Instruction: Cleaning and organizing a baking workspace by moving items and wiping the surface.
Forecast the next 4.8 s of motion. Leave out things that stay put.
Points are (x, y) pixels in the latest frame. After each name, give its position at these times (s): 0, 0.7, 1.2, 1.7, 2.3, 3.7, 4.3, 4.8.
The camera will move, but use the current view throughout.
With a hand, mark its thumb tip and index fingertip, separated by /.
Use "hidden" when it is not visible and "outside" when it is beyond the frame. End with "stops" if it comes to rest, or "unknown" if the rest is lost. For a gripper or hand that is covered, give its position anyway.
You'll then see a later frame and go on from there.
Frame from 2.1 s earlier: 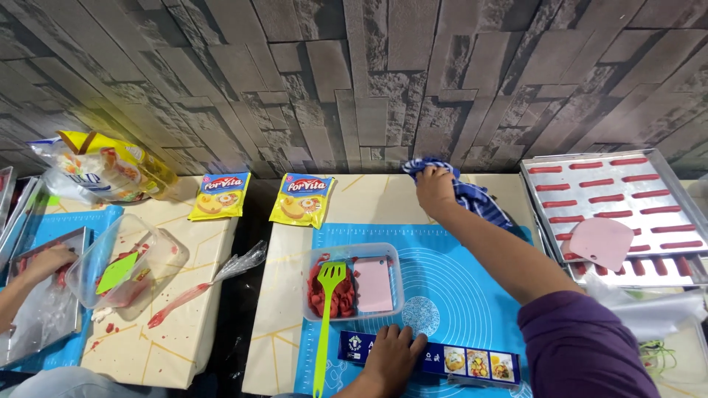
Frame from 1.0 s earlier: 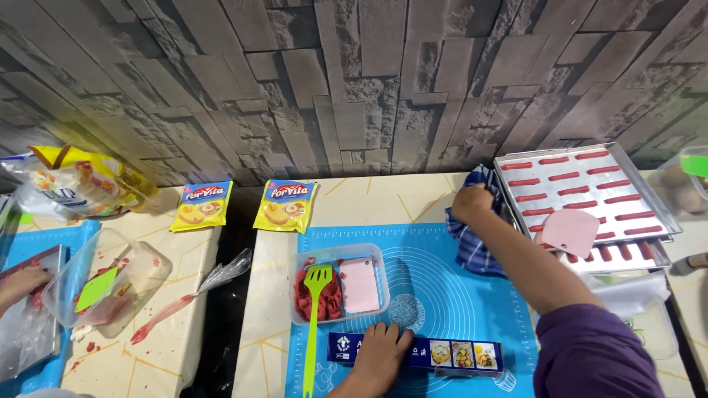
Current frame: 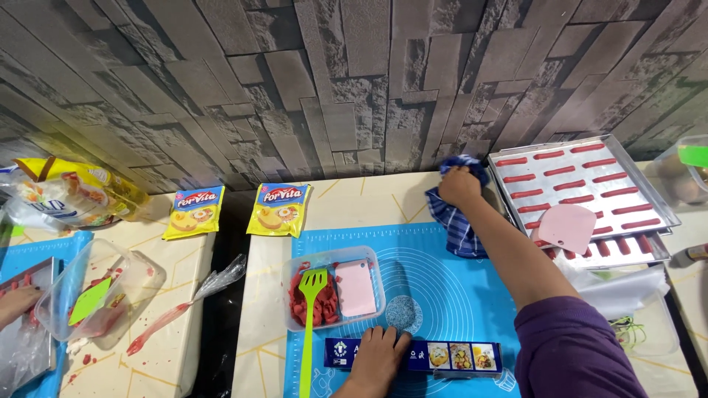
blue checkered cloth: (459, 212) (471, 196) (441, 275) (448, 308) (467, 323) stops
blue aluminium foil box: (414, 355) (415, 356) (410, 357) (404, 366) (403, 374) stops
yellow ForVita margarine packet: (278, 210) (278, 210) (278, 210) (278, 210) (278, 210) (283, 208) (280, 205) (300, 199)
left hand: (400, 350)/(407, 337) (400, 355)/(408, 336) (388, 366)/(407, 336) (381, 377)/(389, 344) (400, 370)/(401, 347) (296, 220)/(262, 205) (304, 220)/(260, 201) (319, 208)/(296, 190)
right hand: (442, 181)/(457, 165) (435, 178)/(439, 175) (415, 269)/(400, 251) (429, 319)/(416, 289) (450, 340)/(439, 310) (447, 337)/(440, 305) stops

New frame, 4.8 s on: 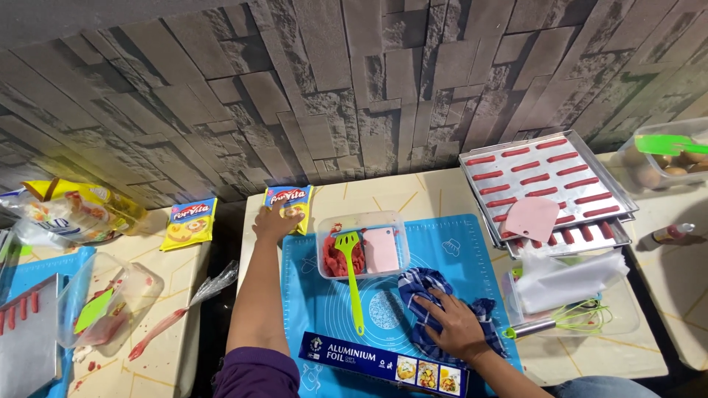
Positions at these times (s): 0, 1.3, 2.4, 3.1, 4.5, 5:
blue checkered cloth: (440, 310) (443, 311) (451, 307) (457, 311) (346, 335) (301, 350)
blue aluminium foil box: (384, 364) (384, 364) (387, 369) (350, 250) (347, 243) (347, 243)
clear tub of red dough with green spatula: (362, 247) (369, 238) (372, 198) stops
yellow ForVita margarine packet: (287, 207) (306, 209) stops
left hand: (303, 214)/(282, 199) (333, 246)/(325, 241) outside/(367, 343) (327, 266)/(332, 240) (260, 326)/(266, 312) (207, 312)/(215, 298)
right hand: (423, 326)/(417, 296) (426, 326)/(417, 298) (438, 310)/(433, 286) (447, 303)/(446, 284) (327, 325)/(311, 302) (284, 389)/(273, 375)

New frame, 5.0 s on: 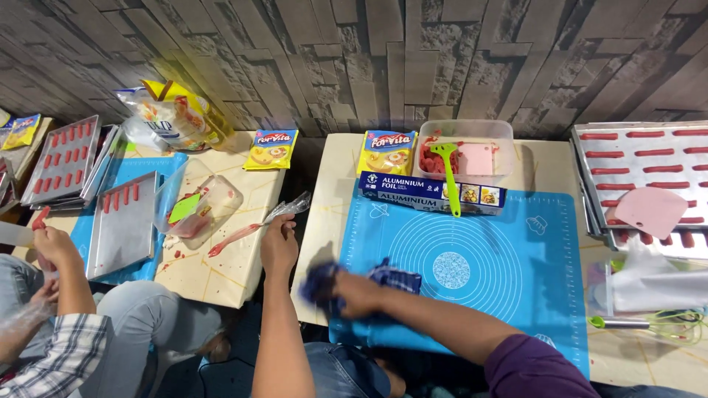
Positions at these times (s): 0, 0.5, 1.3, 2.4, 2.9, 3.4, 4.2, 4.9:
blue checkered cloth: (360, 285) (348, 226) (438, 245) (515, 266) (515, 393) (525, 352) (431, 308) (343, 222)
used piping bag with red dough: (258, 226) (262, 221) (221, 267) stops
left hand: (285, 228)/(292, 218) (261, 229)/(268, 216) (343, 246)/(353, 236) (375, 254)/(348, 239) (375, 255)/(346, 240) (362, 254)/(346, 234) (400, 294)/(401, 255) (348, 245)/(317, 209)
right hand: (340, 315)/(331, 301) (327, 222)/(324, 194) (399, 242)/(395, 213) (480, 272)/(468, 246) (521, 378)/(481, 363) (483, 358)/(460, 339) (504, 326)/(510, 325) outside

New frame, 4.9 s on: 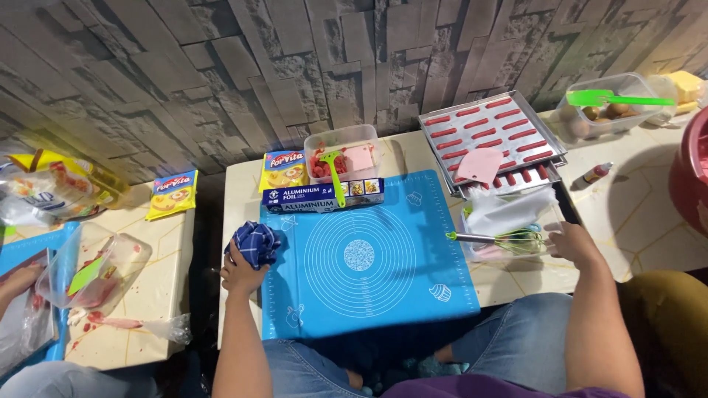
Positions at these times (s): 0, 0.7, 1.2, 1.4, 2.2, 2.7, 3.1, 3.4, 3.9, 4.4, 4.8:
blue checkered cloth: (254, 243) (231, 276) (239, 259) stops
clear tub of red dough with green spatula: (342, 156) (342, 156) (342, 156) (342, 156) (344, 155) (305, 159) stops
yellow ForVita margarine packet: (283, 170) (283, 170) (284, 169) (283, 168) (251, 177) stops
clear tub with whisk and plastic bags: (510, 224) (443, 270) (427, 266) (426, 262) (426, 265) (428, 264) (423, 248) (420, 176) (381, 143) (376, 137) (376, 138)
left hand: (268, 265)/(230, 241) (276, 235)/(265, 244) (299, 181)/(293, 157) (313, 181)/(305, 159) (308, 155)/(308, 150) (272, 160)/(267, 151) (258, 182)/(249, 166) (261, 232)/(256, 221) (277, 223)/(288, 214) (284, 222)/(299, 217) (284, 227)/(302, 224)
right hand: (552, 232)/(544, 229) (486, 245)/(478, 240) (462, 242)/(454, 239) (460, 242)/(468, 252) (460, 243)/(463, 253) (459, 242)/(461, 251) (465, 231)/(457, 228) (463, 176)/(458, 179) (412, 149)/(414, 144) (409, 152)/(418, 144) (519, 158)/(520, 154)

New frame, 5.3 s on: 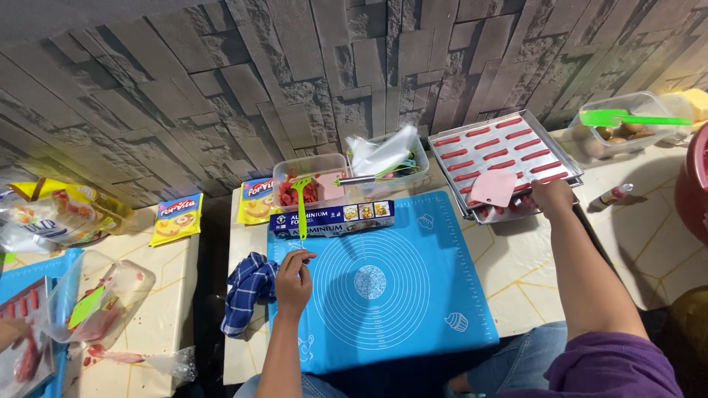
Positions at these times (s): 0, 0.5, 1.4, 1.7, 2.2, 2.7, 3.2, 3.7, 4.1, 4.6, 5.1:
metal baking tray of red dough strips: (501, 159) (506, 154) (408, 322) (392, 310) (387, 308) (395, 299) (415, 290) (411, 291) (413, 292) (410, 293) (402, 292)
pink dough scraper: (492, 188) (492, 188) (492, 188) (492, 188) (429, 296) (460, 250) (451, 247) (425, 256) (418, 258) (408, 249) (435, 237)
left hand: (296, 260)/(315, 258) (296, 260)/(316, 258) (339, 294)/(332, 288) (332, 300)/(314, 291) (322, 302)/(316, 284) (340, 328)/(324, 317) (371, 350)/(366, 351) (347, 292)/(343, 285) (351, 294)/(346, 282) (349, 298)/(341, 280) (342, 299)/(329, 279)
right hand: (535, 182)/(540, 195) (544, 179)/(542, 189) (447, 289)/(451, 298) (415, 264)/(422, 267) (433, 300)/(427, 272) (471, 240)/(474, 245) (460, 241)/(466, 245) (430, 270)/(433, 263) (424, 276)/(426, 264) (414, 267)/(416, 258) (436, 249)/(443, 249)

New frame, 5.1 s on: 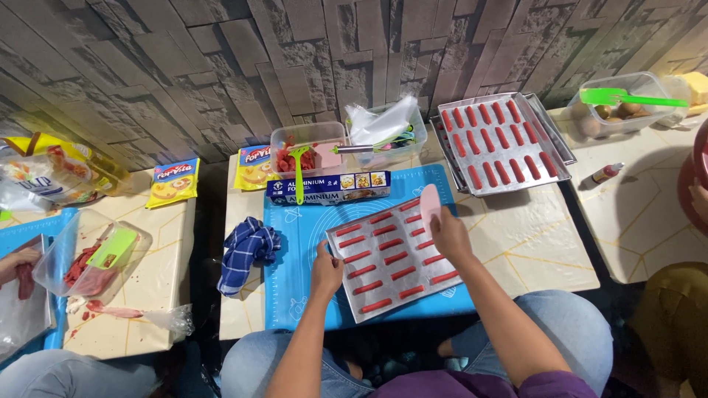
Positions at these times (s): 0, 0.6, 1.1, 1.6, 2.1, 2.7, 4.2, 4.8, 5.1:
pink dough scraper: (430, 207) (422, 225) (460, 215) (459, 226) (460, 231) (462, 246) (444, 253) (457, 246) (444, 240)
left hand: (337, 263)/(325, 243) (336, 259)/(326, 243) (353, 250)/(339, 236) (339, 251)/(333, 242) (337, 259)/(329, 244) (340, 257)/(329, 241) (348, 255)/(338, 231) stops
right hand: (431, 218)/(438, 219) (423, 236)/(429, 233) (446, 227)/(450, 224) (436, 236)/(440, 234) (446, 239)/(451, 237) (450, 256)/(457, 253) (443, 236)/(435, 241) (446, 228)/(435, 227) (444, 219)/(427, 220)

